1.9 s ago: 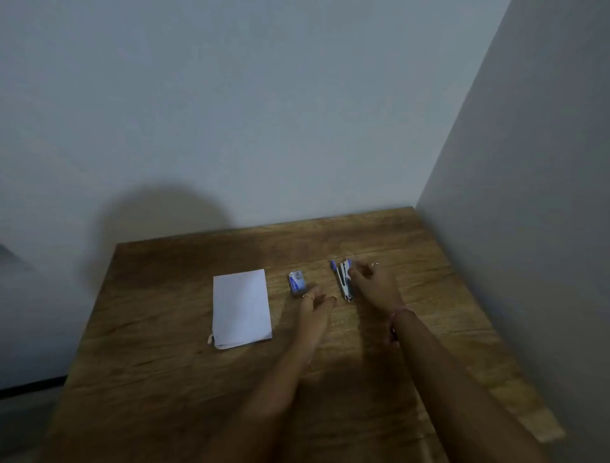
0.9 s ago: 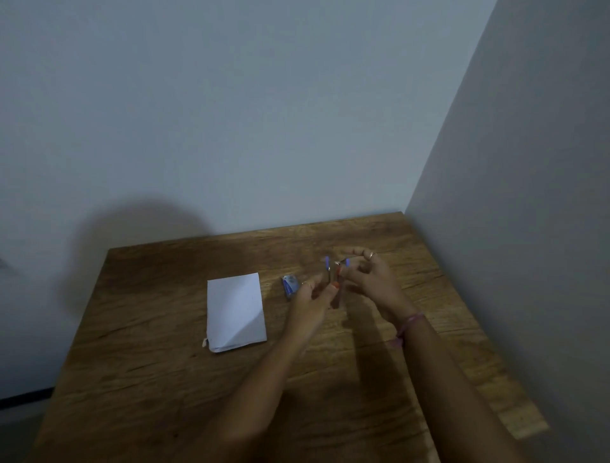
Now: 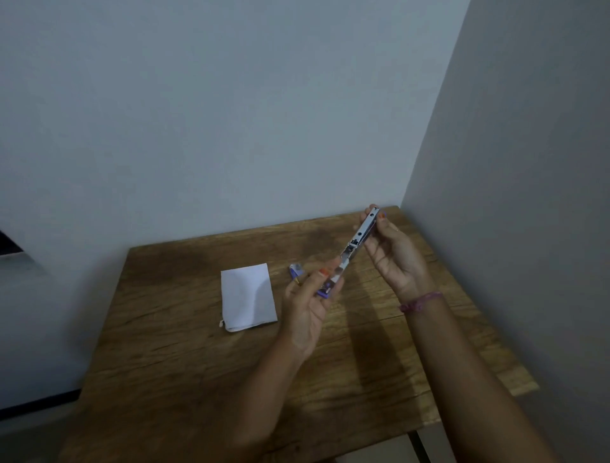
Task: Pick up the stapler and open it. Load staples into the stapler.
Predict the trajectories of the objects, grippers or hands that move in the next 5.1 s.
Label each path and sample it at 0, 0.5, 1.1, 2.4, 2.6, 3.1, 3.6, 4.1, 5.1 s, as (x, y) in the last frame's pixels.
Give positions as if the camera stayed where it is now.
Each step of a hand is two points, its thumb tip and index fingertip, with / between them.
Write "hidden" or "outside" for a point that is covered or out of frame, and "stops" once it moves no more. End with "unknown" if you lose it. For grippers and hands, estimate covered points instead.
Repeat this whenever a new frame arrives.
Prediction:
silver and blue stapler: (349, 252) (352, 261) (359, 274) (344, 265) (339, 274) (329, 281) (329, 293) (330, 304) (337, 309)
left hand: (327, 270)/(333, 264) (349, 241)/(364, 244) (349, 236)/(356, 235) (334, 249)/(358, 262) (339, 251)/(362, 256) (336, 262)/(352, 265) (335, 275)/(348, 280) (336, 286)/(345, 289) (346, 290)/(350, 293)
right hand: (375, 218)/(366, 209) (358, 211)/(345, 202) (349, 232)/(348, 233) (371, 226)/(365, 224) (363, 234)/(353, 228) (353, 243)/(348, 235) (351, 260)/(345, 259) (344, 273)/(342, 280) (342, 292)/(342, 284)

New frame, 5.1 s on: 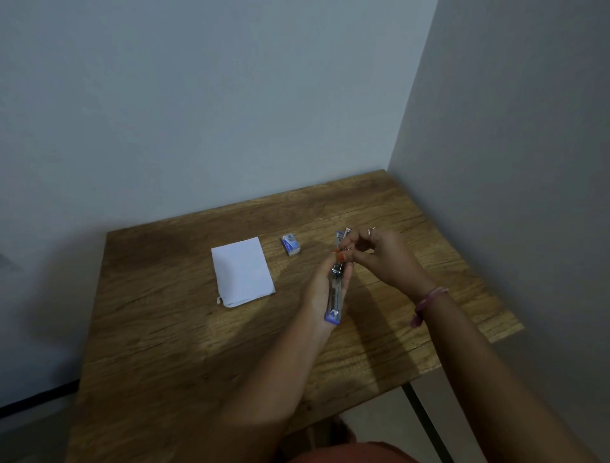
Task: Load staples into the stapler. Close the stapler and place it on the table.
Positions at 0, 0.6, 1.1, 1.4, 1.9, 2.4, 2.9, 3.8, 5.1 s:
silver and blue stapler: (336, 274) (332, 279) (329, 265) (324, 267) (326, 282) (319, 269) (316, 245) (317, 236) (325, 261)
left hand: (345, 254)/(349, 257) (341, 247)/(351, 249) (329, 237)/(339, 244) (327, 236)/(338, 242) (335, 254)/(344, 262) (324, 264)/(329, 259) (324, 248)/(323, 236) (322, 243)/(319, 231) (329, 257)/(340, 257)
right hand: (341, 257)/(340, 248) (343, 259)/(333, 244) (337, 263)/(320, 256) (339, 274)/(314, 259) (358, 250)/(350, 234) (355, 246)/(340, 235) (373, 249)/(371, 213) (369, 243)/(359, 202) (357, 233)/(352, 225)

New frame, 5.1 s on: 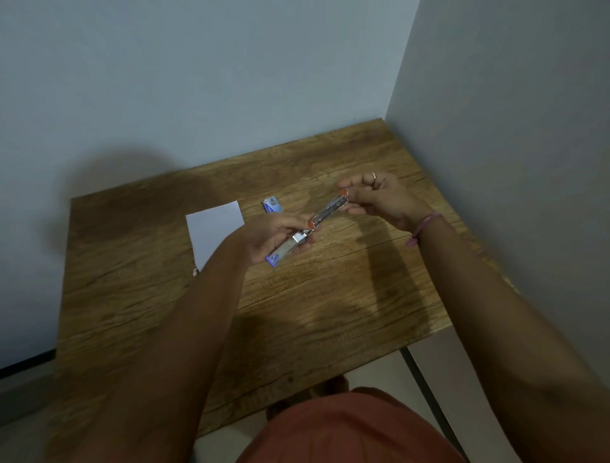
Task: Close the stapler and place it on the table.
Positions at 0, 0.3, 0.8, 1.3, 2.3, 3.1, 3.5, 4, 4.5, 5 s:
silver and blue stapler: (308, 229) (324, 202) (326, 198) (319, 205) (325, 195) (330, 193) (332, 193) (329, 192) stops
left hand: (312, 225)/(324, 225) (279, 207)/(281, 207) (265, 218)/(268, 211) (265, 219)/(267, 214) (267, 225)/(270, 218) stops
right hand: (344, 196)/(339, 187) (370, 188)/(368, 185) (369, 204)/(372, 200) (365, 218)/(367, 210) (358, 213)/(363, 206) (362, 207)/(368, 197) (361, 209)/(371, 194) (364, 207)/(366, 199) (359, 209)/(364, 196) (359, 213)/(364, 201)

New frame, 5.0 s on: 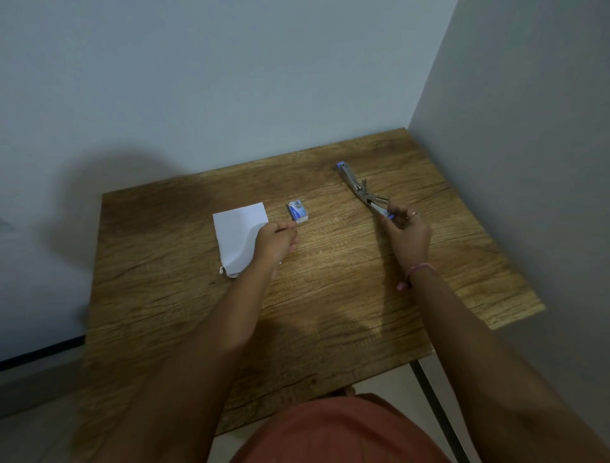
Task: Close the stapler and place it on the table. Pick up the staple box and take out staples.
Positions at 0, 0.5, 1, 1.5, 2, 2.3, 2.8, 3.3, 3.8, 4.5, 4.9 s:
small blue and white staple box: (297, 212) (297, 212) (297, 212) (297, 212) (296, 211) (302, 216) (307, 214) (306, 217) (314, 220) (298, 228) (298, 227)
left hand: (293, 231)/(295, 224) (294, 231)/(297, 224) (294, 230)/(297, 224) (289, 226)/(286, 219) (304, 228)/(293, 219) (308, 225)/(296, 221) (312, 227)/(298, 205) (315, 228)/(300, 206) (320, 235)/(300, 209) (309, 240)/(286, 213) (307, 241)/(286, 215)
right hand: (384, 220)/(389, 209) (376, 222)/(392, 210) (375, 222)/(390, 211) (364, 201)/(365, 200) (298, 209)/(305, 204) (298, 221)/(307, 213) (308, 211)/(315, 208) (312, 209)/(313, 214) (325, 208)/(324, 213) (300, 228)/(319, 235) (299, 230)/(315, 238)

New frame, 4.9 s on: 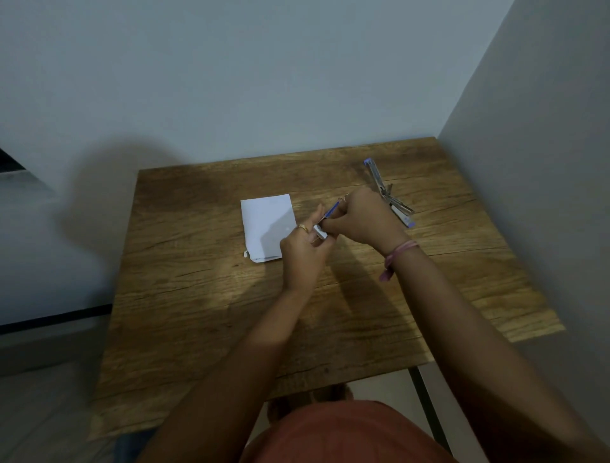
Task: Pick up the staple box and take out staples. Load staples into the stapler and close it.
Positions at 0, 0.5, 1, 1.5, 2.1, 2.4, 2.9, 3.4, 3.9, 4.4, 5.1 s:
small blue and white staple box: (327, 219) (330, 219) (332, 223) (338, 227) (339, 231) (335, 238) (344, 228) (336, 230) (341, 231) (326, 217) (331, 212)
short strip of metal staples: hidden hidden hidden (370, 271) (370, 271) (370, 271) (370, 271) (370, 271) (370, 271) (370, 271) (387, 252)
left hand: (333, 234)/(316, 206) (339, 230)/(320, 207) (334, 237)/(318, 213) (342, 240)/(325, 216) (343, 245)/(326, 218) (344, 248)/(328, 218) (345, 245)/(330, 216) (344, 244)/(322, 212) (342, 246)/(326, 216) (327, 223)/(316, 210) (351, 203)/(339, 189)
right hand: (327, 222)/(343, 232) (337, 212)/(344, 219) (371, 266)/(381, 269) (377, 251)/(383, 250) (351, 234)/(357, 234) (335, 237)/(339, 233) (366, 216)/(357, 206) (345, 228)/(333, 224) (333, 241)/(336, 236) (369, 263)/(377, 265) (385, 256)/(389, 253)

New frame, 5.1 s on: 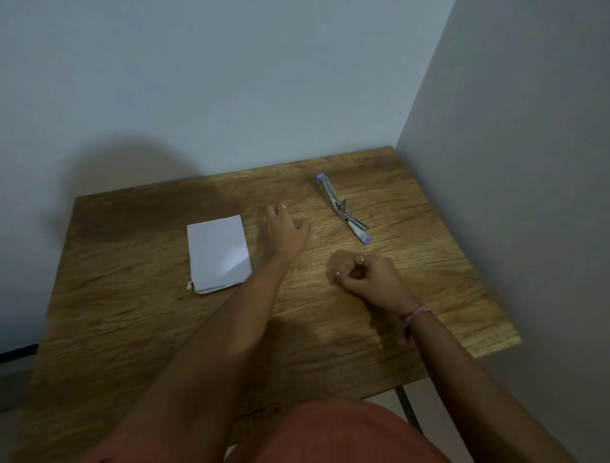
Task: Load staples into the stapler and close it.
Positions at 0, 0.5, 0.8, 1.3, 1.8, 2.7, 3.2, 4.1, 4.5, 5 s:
silver and blue stapler: (341, 211) (340, 208) (343, 212) (338, 202) (327, 202) (301, 222) (275, 216) (271, 217) (267, 215) (264, 215)
short strip of metal staples: (338, 275) (375, 221) (372, 222) (366, 216) (343, 217) hidden hidden hidden hidden hidden
left hand: (303, 222)/(292, 207) (343, 212)/(337, 193) (344, 210)/(342, 202) (341, 208)/(337, 192) (329, 208)/(325, 188) (307, 225)/(303, 205) (284, 219)/(273, 197) (272, 211)/(270, 196) (291, 223)/(266, 192) (259, 211)/(238, 184)
right hand: (338, 278)/(341, 275) (372, 227)/(374, 219) (371, 229)/(372, 219) (368, 220)/(370, 212) (347, 224)/(348, 218) (322, 243)/(312, 233) (351, 254)/(321, 242) (328, 241)/(319, 222) (329, 239)/(318, 219) (309, 264)/(315, 226)

